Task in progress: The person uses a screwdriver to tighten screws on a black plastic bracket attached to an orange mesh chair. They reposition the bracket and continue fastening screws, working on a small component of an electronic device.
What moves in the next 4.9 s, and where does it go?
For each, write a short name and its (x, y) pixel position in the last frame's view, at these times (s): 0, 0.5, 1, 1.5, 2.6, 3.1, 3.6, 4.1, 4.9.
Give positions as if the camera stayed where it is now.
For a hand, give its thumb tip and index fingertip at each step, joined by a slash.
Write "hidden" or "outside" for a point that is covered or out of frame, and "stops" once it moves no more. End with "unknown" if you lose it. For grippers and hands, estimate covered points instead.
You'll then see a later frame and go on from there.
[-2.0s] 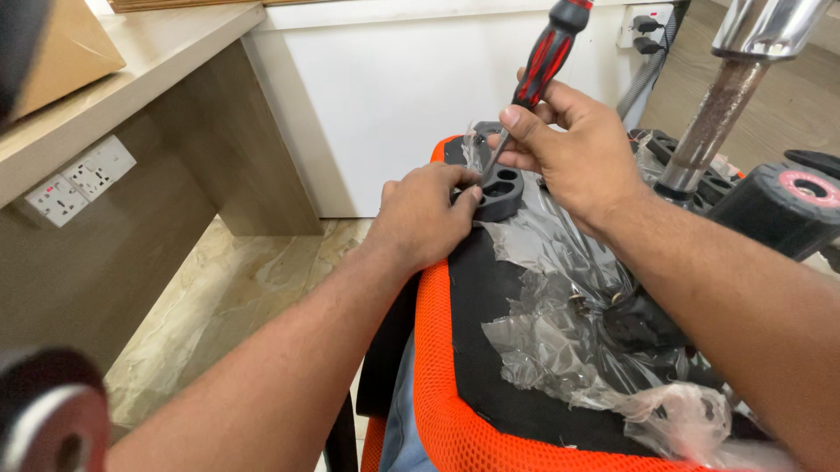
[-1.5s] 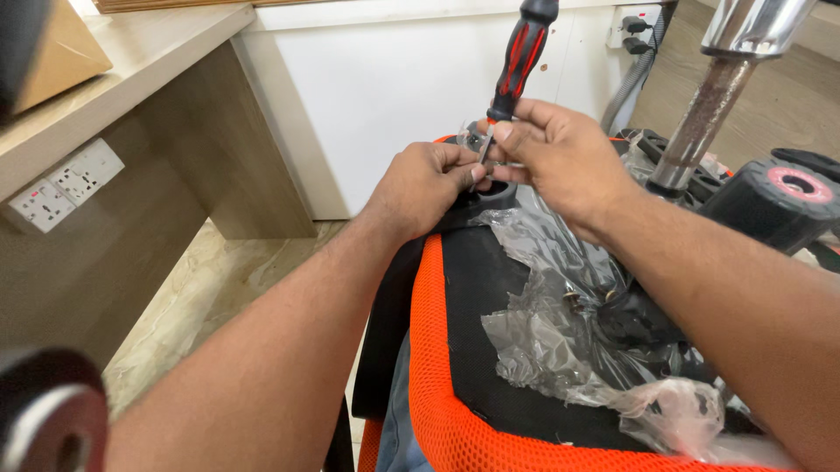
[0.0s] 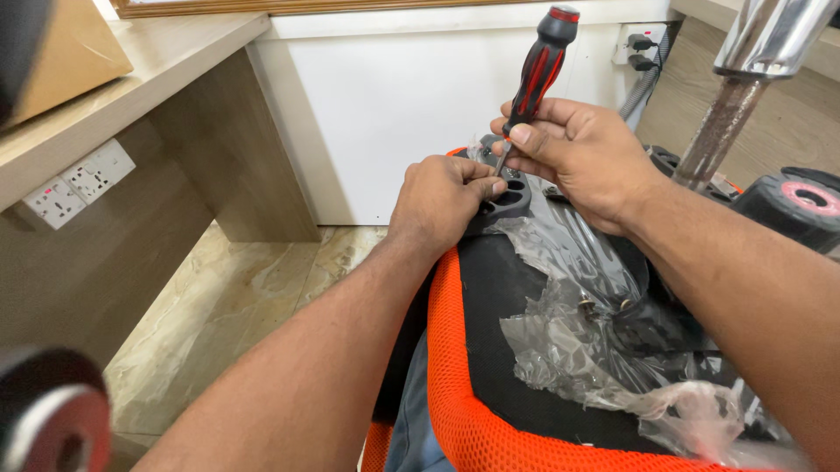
red and black screwdriver: (526, 100) (529, 93) (520, 91) (522, 91) (522, 94) (521, 92) (519, 91) (537, 95) (546, 104)
left hand: (501, 184)/(494, 181) (501, 186)/(492, 181) (499, 189)/(493, 172) (496, 188)/(494, 179) (492, 191)/(495, 176) (493, 188)/(496, 177) (499, 190)/(491, 185) (492, 193)/(493, 183) (466, 194)/(502, 183)
right hand: (518, 127)/(504, 115) (510, 120)/(525, 115) (511, 120)/(501, 107) (501, 122)/(507, 107) (515, 120)/(506, 99) (500, 111)/(500, 107) (514, 112)/(504, 95) (512, 119)/(521, 101) (510, 121)/(531, 101)

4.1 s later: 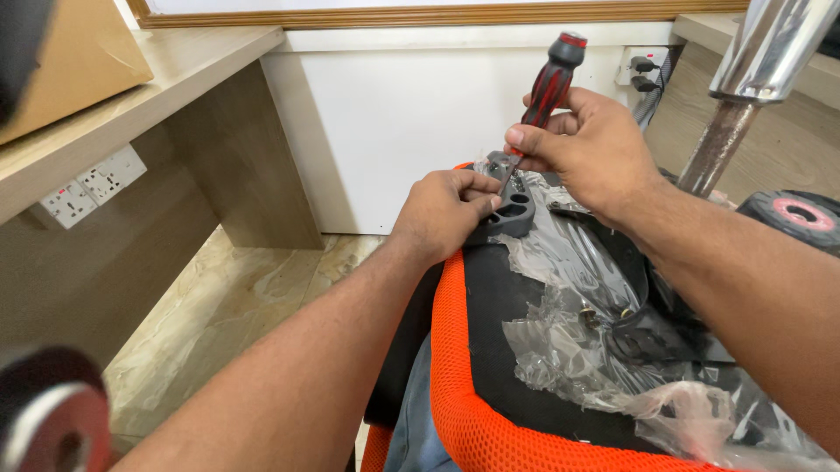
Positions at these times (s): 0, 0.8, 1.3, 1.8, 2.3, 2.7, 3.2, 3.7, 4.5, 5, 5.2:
red and black screwdriver: (538, 111) (547, 120) (540, 113) (557, 119) (544, 117) (553, 121) (542, 110) (541, 113) (546, 115) (533, 113) (541, 113)
left hand: (494, 204)/(495, 195) (469, 205)/(504, 195) (475, 204)/(499, 194) (463, 213)/(502, 194) (461, 212)/(497, 191) (461, 217)/(500, 193) (475, 209)/(483, 191) (480, 218)/(481, 198) stops
right hand: (514, 134)/(523, 117) (513, 136)/(533, 117) (527, 135)/(537, 108) (530, 130)/(545, 127) (536, 134)/(535, 119) (532, 133)/(547, 125) (530, 126)/(529, 113) (521, 131)/(539, 106) (520, 137)/(537, 116) (523, 140)/(515, 113) (521, 124)/(518, 117)

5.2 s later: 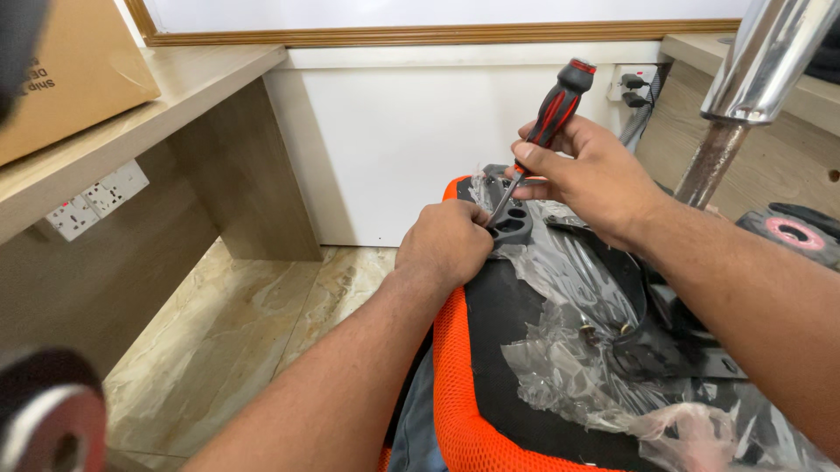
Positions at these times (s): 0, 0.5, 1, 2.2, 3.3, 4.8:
red and black screwdriver: (541, 135) (533, 138) (533, 130) (564, 153) (560, 155) (552, 142)
orange mesh office chair: (617, 337) (619, 345) (619, 331) (623, 317) stops
left hand: (477, 237)/(491, 228) (477, 235)/(484, 233) (496, 220)/(485, 223) (501, 225)/(482, 226) (505, 232)/(480, 237) (508, 225)/(489, 234)
right hand: (521, 146)/(518, 138) (519, 141)/(523, 129) (523, 111)/(532, 124) (584, 121)/(576, 119) (576, 137)/(577, 97) (580, 114)/(572, 84)

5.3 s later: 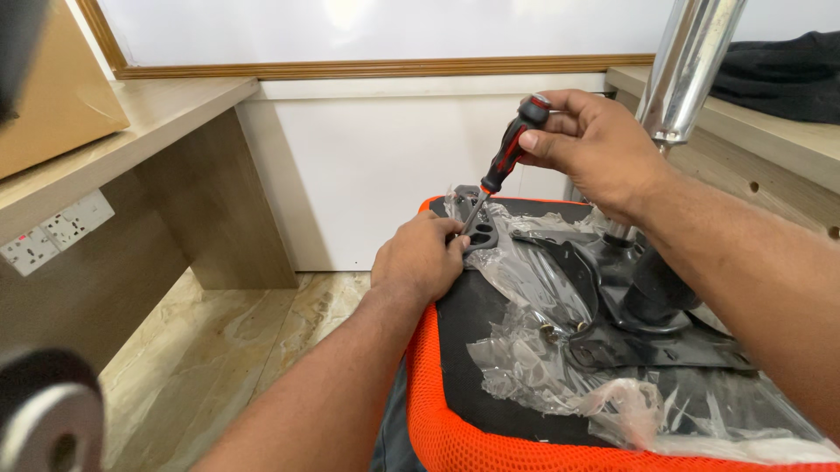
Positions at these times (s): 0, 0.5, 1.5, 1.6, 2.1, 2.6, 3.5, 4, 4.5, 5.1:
red and black screwdriver: (504, 160) (519, 166) (517, 170) (514, 165) (520, 166) (512, 163) (513, 165) (515, 167) (504, 162) (508, 163)
left hand: (467, 237)/(463, 230) (468, 237)/(464, 241) (471, 242)/(458, 252) (471, 243)/(458, 253) (468, 241)/(459, 241) (470, 254)/(453, 239) (462, 241)/(449, 242) stops
right hand: (527, 138)/(524, 110) (527, 127)/(537, 119) (521, 149)/(540, 113) (526, 147)/(539, 109) (526, 133)/(532, 135) (529, 144)/(522, 116) (529, 142)/(532, 109) (521, 141)/(537, 131) (522, 144)/(524, 113) (519, 139)/(528, 108)

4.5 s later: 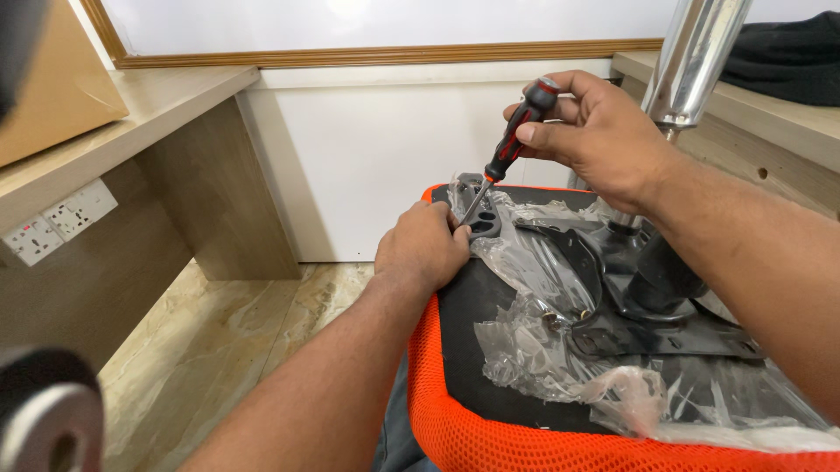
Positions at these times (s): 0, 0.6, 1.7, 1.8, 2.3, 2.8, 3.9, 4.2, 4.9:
red and black screwdriver: (508, 149) (513, 150) (510, 149) (513, 148) (508, 150) (515, 147) (478, 150) (472, 151) (470, 153)
orange mesh office chair: (581, 308) (581, 308) (581, 308) (581, 308) (581, 308) (581, 308) (578, 334) stops
left hand: (467, 232)/(451, 234) (469, 233)/(449, 237) (469, 233)/(450, 233) (469, 232)/(450, 233) (470, 231)/(448, 230) (468, 229)/(454, 232) (477, 215)/(476, 223) (478, 213)/(470, 221) (473, 213)/(476, 212)
right hand: (527, 130)/(529, 99) (524, 125)/(533, 94) (530, 131)/(525, 93) (529, 134)/(525, 98) (518, 133)/(522, 96) (531, 119)/(523, 89) (475, 120)/(476, 108) (477, 117)/(470, 110) (475, 120)/(462, 121)

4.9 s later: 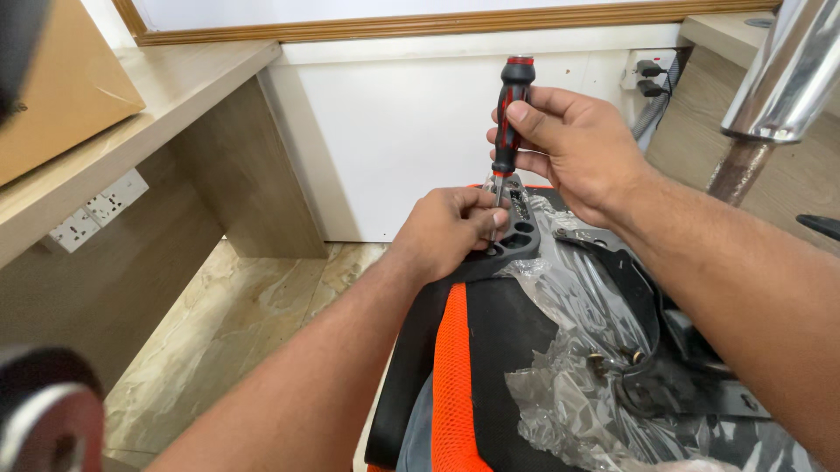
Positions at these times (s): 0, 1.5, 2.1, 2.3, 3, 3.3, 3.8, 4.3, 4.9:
left hand: (507, 211)/(510, 208) (513, 229)/(491, 229) (508, 221)/(505, 219) (509, 220)/(505, 224) (512, 230)/(495, 235) (514, 232)/(492, 236) (495, 213)/(500, 215) (503, 220)/(501, 226) (501, 221)/(498, 223)
right hand: (514, 106)/(499, 106) (502, 156)/(497, 154) (510, 145)/(502, 139) (510, 141)/(498, 140) (506, 161)/(500, 152) (498, 163)/(507, 151) (498, 159)/(493, 155) (501, 165)/(503, 147) (497, 163)/(501, 159)

